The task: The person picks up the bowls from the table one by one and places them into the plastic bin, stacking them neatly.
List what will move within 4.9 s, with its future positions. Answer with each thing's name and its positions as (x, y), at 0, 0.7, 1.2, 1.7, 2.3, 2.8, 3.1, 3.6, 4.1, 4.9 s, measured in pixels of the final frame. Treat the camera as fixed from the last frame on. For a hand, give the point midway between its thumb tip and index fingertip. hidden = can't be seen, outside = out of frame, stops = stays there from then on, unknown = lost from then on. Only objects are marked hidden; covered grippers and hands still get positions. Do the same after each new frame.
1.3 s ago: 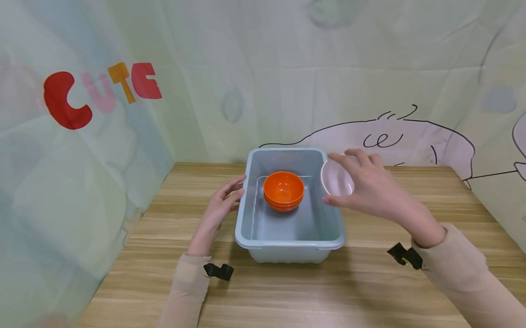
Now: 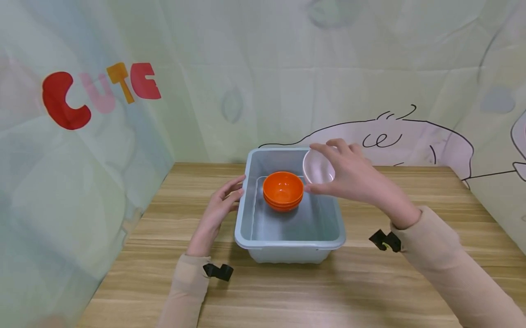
small white bowl: (321, 169) (312, 166) (304, 165) (295, 165) (288, 166) (284, 166) (281, 169) (280, 171) (280, 176) (280, 181)
right hand: (298, 168) (290, 164) (281, 163) (272, 162) (265, 160) (260, 160) (257, 162) (256, 165) (256, 170) (256, 175)

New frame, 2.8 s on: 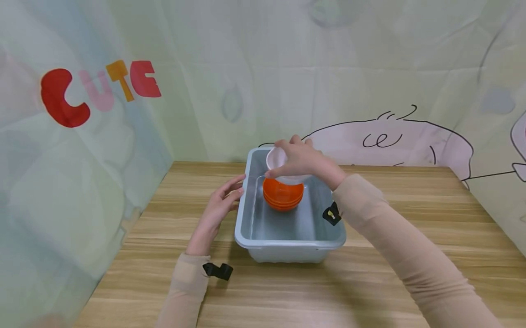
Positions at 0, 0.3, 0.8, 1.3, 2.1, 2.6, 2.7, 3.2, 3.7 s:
small white bowl: (284, 166) (282, 168) (280, 171) (281, 176) (281, 181) (281, 184) stops
right hand: (261, 160) (258, 161) (257, 164) (257, 169) (256, 174) (258, 176) stops

